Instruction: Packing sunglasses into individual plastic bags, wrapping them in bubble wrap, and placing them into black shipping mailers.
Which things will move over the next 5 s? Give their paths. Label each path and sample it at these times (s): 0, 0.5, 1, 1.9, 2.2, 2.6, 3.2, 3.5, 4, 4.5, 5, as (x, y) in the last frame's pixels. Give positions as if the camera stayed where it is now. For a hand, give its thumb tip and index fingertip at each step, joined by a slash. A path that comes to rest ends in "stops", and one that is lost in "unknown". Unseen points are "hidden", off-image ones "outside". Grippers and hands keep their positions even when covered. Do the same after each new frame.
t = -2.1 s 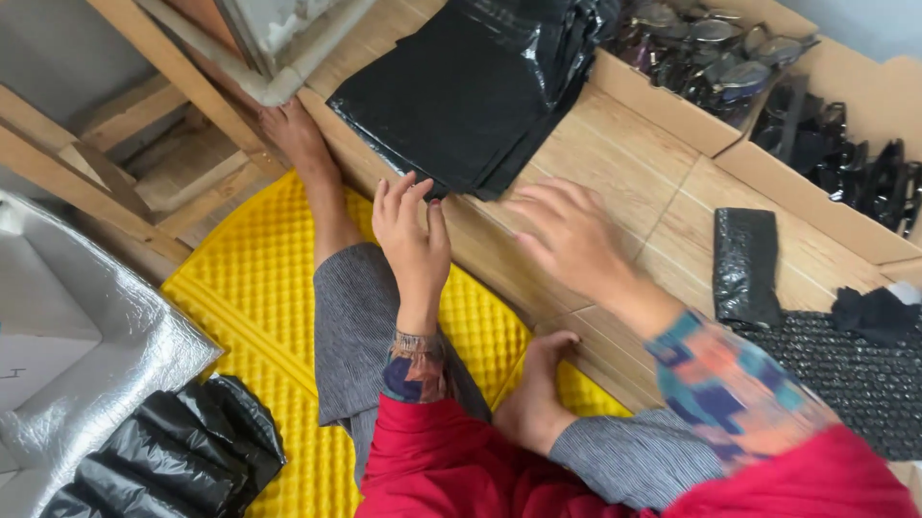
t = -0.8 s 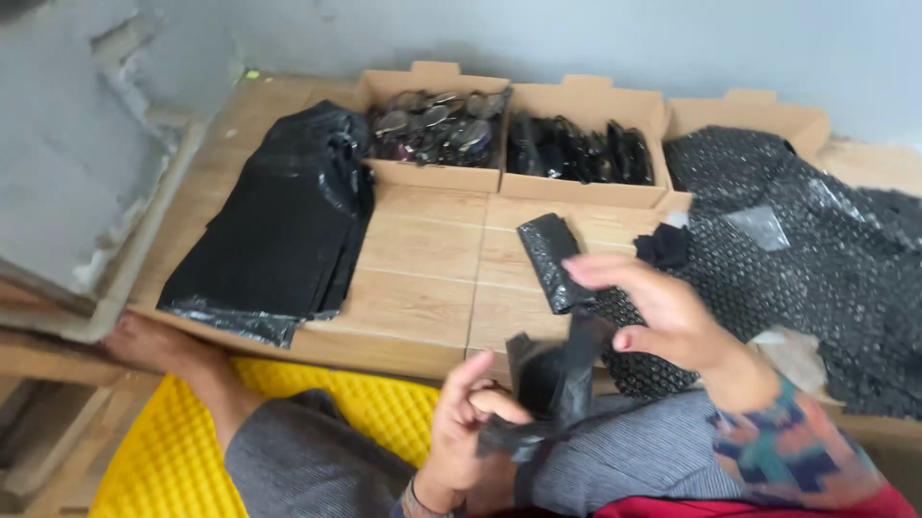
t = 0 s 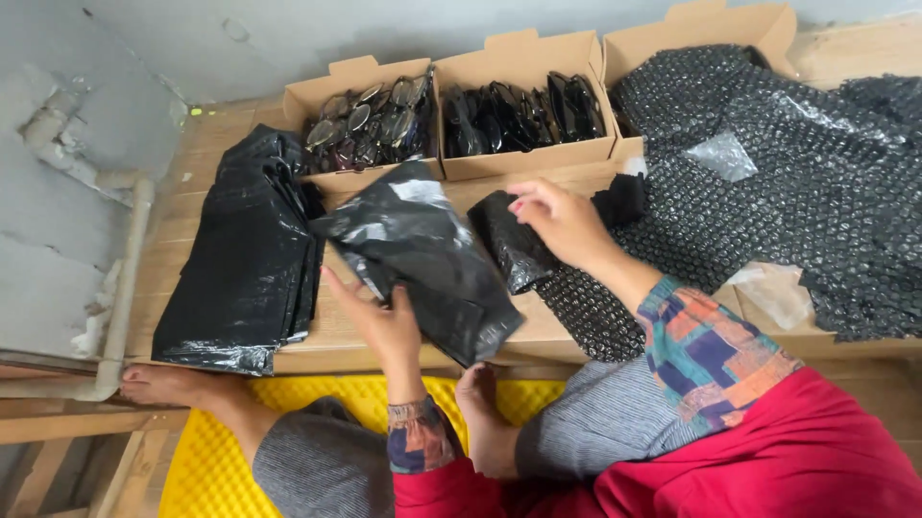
black plastic shipping mailer: (421, 262) (390, 266) (387, 263) (398, 279) (397, 275) (400, 269) (400, 263) (424, 266) (493, 261) (548, 262) (545, 290)
bubble-wrapped sunglasses packet: (511, 240) (504, 236) (498, 231) (489, 255) (489, 260) (502, 258) (538, 293) (530, 317) hidden hidden hidden
left hand: (397, 290)/(316, 270) (523, 285)/(512, 255) (450, 313)/(423, 287) (410, 352)/(402, 342) (432, 343)/(416, 330) (434, 327)/(421, 322) (441, 297)/(441, 300) (458, 282)/(455, 290) (570, 288)/(562, 285) (642, 360)/(618, 355) (483, 294)/(466, 259)
right hand: (515, 210)/(508, 189) (512, 232)/(531, 223) (502, 225)/(505, 222) (491, 246)/(491, 249) (490, 251)/(493, 257) (514, 260)/(499, 245) (553, 271)/(524, 252) (536, 294)/(505, 306) (516, 289)/(505, 280) (534, 267)/(517, 259) (569, 281)/(548, 275)

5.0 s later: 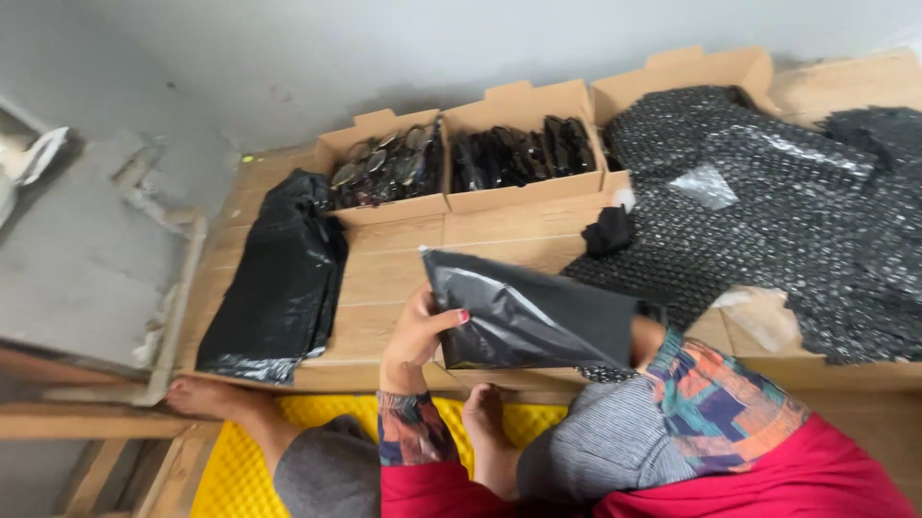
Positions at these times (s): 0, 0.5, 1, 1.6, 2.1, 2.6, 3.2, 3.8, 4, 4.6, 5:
black plastic shipping mailer: (533, 314) (465, 239) (498, 268) (495, 281) (486, 278) (488, 262) (496, 267) (497, 266) (498, 263) (494, 265) (516, 265)
left hand: (475, 315)/(462, 285) (443, 288)/(459, 285) (451, 324)/(423, 305) (471, 335)/(458, 309) (461, 331)/(441, 318) (480, 356)/(441, 309) (461, 335)/(434, 302) (459, 284)/(459, 258) (459, 287)/(456, 258) (452, 295)/(461, 277) (464, 296)/(426, 265)
right hand: (556, 305)/(540, 300) (513, 264)/(514, 242) (539, 290)/(529, 263) (564, 291)/(548, 244) (551, 343)/(516, 315) (541, 286)/(533, 277) (557, 256)/(563, 260) (556, 265)/(562, 260) (562, 266)/(562, 253) (543, 297)/(531, 270) (546, 246)/(549, 244)

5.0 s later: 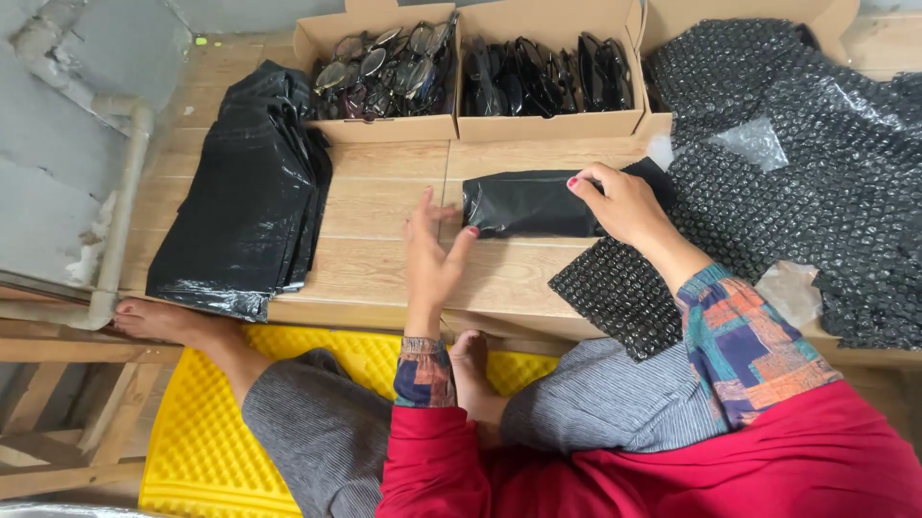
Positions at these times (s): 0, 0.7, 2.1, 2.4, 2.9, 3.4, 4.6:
black plastic shipping mailer: (536, 203) (501, 229) (352, 463) outside outside outside outside
left hand: (473, 232)/(432, 192) (488, 234)/(461, 235) (418, 482)/(416, 401) outside outside outside outside
right hand: (574, 183)/(575, 182) (557, 242)/(543, 232) (352, 342)/(331, 312) outside outside outside (361, 469)/(342, 455)

